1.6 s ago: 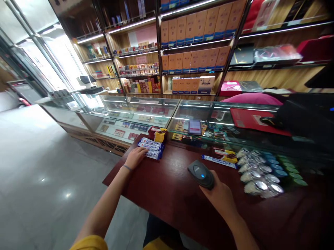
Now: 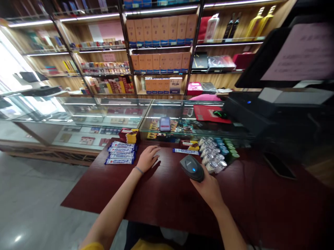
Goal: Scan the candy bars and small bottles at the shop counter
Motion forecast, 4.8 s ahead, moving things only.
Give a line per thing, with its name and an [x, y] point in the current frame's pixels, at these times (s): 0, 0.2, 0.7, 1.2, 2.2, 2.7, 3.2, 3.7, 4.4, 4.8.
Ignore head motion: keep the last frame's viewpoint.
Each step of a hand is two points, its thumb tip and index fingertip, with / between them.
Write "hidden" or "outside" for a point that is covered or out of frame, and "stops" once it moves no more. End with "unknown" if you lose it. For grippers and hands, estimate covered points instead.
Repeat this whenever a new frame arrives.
dark gray barcode scanner: [192, 168] [205, 171] [214, 175] [211, 174] [186, 171] [185, 171] [178, 169] [173, 169] [192, 168] [215, 172]
blue and white candy bar: [186, 151] [186, 151] [192, 155] [182, 149] [160, 152] [146, 141] [123, 147] stops
left hand: [158, 156]/[160, 149] [176, 156]/[180, 150] [185, 157]/[188, 155] [176, 153]/[180, 152] [159, 153]/[160, 152] [148, 147]/[146, 141] [118, 153]/[123, 148] [117, 152]/[123, 147] [148, 149]/[151, 144] [177, 152]/[181, 146]
right hand: [193, 176]/[195, 168] [206, 179]/[209, 168] [215, 182]/[218, 172] [211, 182]/[215, 171] [187, 178]/[188, 168] [186, 177]/[188, 170] [179, 176]/[181, 168] [174, 175]/[176, 168] [192, 176]/[195, 170] [215, 180]/[218, 172]

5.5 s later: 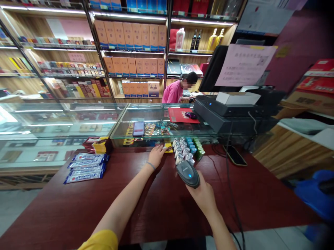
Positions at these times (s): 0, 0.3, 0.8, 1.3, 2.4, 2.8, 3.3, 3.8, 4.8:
dark gray barcode scanner: [188, 174] [188, 172] [172, 171] [153, 179] [156, 170] [155, 171] [156, 172] [175, 170] [190, 172]
red and yellow candy bar: [166, 147] [160, 145] [136, 157] [135, 157] [93, 141] [96, 142] stops
left hand: [163, 154]/[168, 149] [156, 152]/[159, 146] [133, 157]/[134, 155] [131, 157]/[132, 155] [87, 146]/[90, 143] [90, 146]/[95, 143] [94, 146]/[97, 142] [130, 146]/[133, 142] [164, 152]/[168, 150]
right hand: [188, 181]/[190, 175] [187, 179]/[190, 174] [172, 178]/[175, 168] [156, 187]/[157, 181] [156, 178]/[158, 170] [155, 178]/[158, 170] [157, 178]/[159, 170] [175, 177]/[177, 167] [191, 179]/[193, 173]

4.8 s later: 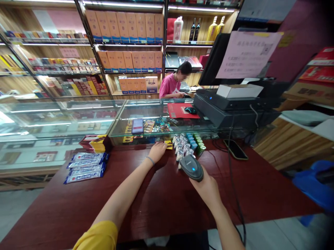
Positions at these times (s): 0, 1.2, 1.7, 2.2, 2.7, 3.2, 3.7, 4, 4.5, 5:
dark gray barcode scanner: [192, 168] [157, 180] [163, 158] [162, 159] [164, 160] [187, 160] [204, 160] [206, 151] [185, 146] [156, 169]
red and yellow candy bar: [166, 144] [130, 153] [111, 145] [93, 140] [97, 140] [93, 139] stops
red and yellow candy bar: hidden [162, 145] [162, 145] [162, 145] [162, 145] [162, 145] [167, 144] [169, 147] [140, 152] [123, 152]
left hand: [165, 149]/[169, 147] [130, 155]/[127, 151] [108, 149]/[107, 146] [92, 144]/[96, 139] [99, 146]/[99, 138] [152, 151]/[154, 144] [169, 149]/[168, 144] [170, 150]/[167, 149] [133, 148]/[136, 150] [123, 155]/[121, 152]
right hand: [192, 175]/[194, 169] [159, 187]/[160, 180] [163, 165]/[165, 157] [161, 165]/[163, 159] [162, 166]/[165, 160] [187, 167]/[188, 159] [204, 167]/[206, 158] [204, 157]/[209, 152] [182, 153]/[187, 146] [157, 176]/[155, 165]

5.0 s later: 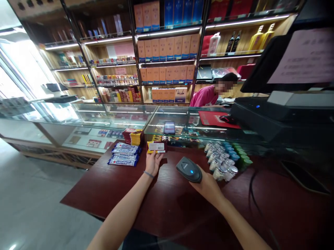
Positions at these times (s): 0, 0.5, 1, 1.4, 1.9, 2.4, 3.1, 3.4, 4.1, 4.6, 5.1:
dark gray barcode scanner: [189, 170] [190, 172] [194, 168] [197, 167] [201, 166] [252, 162] [275, 164] [258, 160] [194, 176] [197, 175] [197, 175]
red and yellow candy bar: [157, 147] [156, 147] [132, 128] [134, 133] [136, 132] [133, 131] stops
small silver-capped bottle with pale yellow contents: [220, 174] [220, 174] [220, 174] [220, 174] [220, 174] [220, 174] [220, 171] [190, 158] [161, 152] [160, 150] [150, 148]
left hand: [156, 150]/[154, 148] [155, 149]/[153, 147] [131, 135]/[130, 130] [133, 135]/[139, 131] [137, 138]/[138, 130] [194, 154]/[192, 144] [223, 177]/[220, 167] [191, 159]/[185, 150] [160, 149]/[160, 144] [158, 148]/[155, 142] [152, 149]/[150, 144]
right hand: [190, 178]/[189, 166] [192, 180]/[192, 171] [194, 176]/[195, 167] [196, 174]/[196, 167] [200, 173]/[199, 164] [245, 170]/[249, 176] [262, 170]/[272, 182] [246, 167]/[255, 180] [198, 185]/[195, 171] [198, 183]/[198, 174] [197, 182]/[198, 176]

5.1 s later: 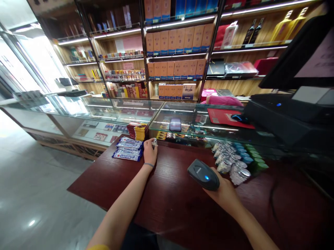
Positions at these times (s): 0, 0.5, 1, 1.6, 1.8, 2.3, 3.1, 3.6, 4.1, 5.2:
dark gray barcode scanner: [204, 175] [204, 174] [204, 175] [232, 164] [254, 161] [282, 162] [211, 170] [202, 179] [203, 177] [205, 177]
small silver-capped bottle with pale yellow contents: [154, 144] [154, 136] stops
small silver-capped bottle with pale yellow contents: [224, 167] [224, 167] [224, 167] [224, 167] [224, 167] [225, 167] [164, 147] [164, 148] [160, 145] [154, 139]
left hand: [156, 145]/[155, 139] [156, 139]/[155, 133] [158, 139]/[156, 130] [185, 149]/[187, 142] [209, 160]/[207, 148] [228, 172]/[230, 163] [162, 146]/[161, 139] [162, 146]/[163, 139] [160, 145]/[155, 138] [155, 142]/[154, 135]
right hand: [203, 183]/[205, 177] [204, 183]/[204, 174] [203, 183]/[204, 176] [225, 170]/[231, 158] [243, 166]/[248, 158] [264, 166]/[269, 167] [211, 179]/[213, 164] [204, 188]/[201, 178] [204, 186]/[202, 174] [206, 185]/[204, 172]

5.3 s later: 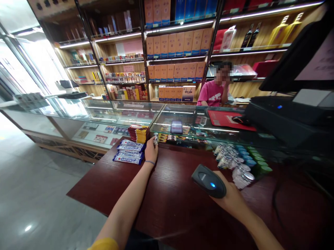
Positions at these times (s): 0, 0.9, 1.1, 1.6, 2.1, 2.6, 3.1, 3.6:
dark gray barcode scanner: [209, 181] [260, 165] [282, 167] [310, 170] [262, 165] [205, 180] [205, 180] [208, 178]
small silver-capped bottle with pink contents: [244, 180] [244, 180] [244, 180] [245, 177] [191, 153] [167, 150] stops
left hand: [157, 144]/[155, 137] [182, 148]/[181, 140] [211, 157]/[208, 146] [249, 187]/[249, 174] [193, 155]/[188, 143] [166, 148]/[167, 145] [165, 147]/[166, 144] [166, 152]/[164, 144]
right hand: [211, 190]/[207, 176] [250, 172]/[252, 165] [268, 172]/[268, 170] [291, 173]/[290, 172] [252, 172]/[253, 171] [208, 188]/[203, 177] [208, 189]/[204, 181] [209, 186]/[204, 174]

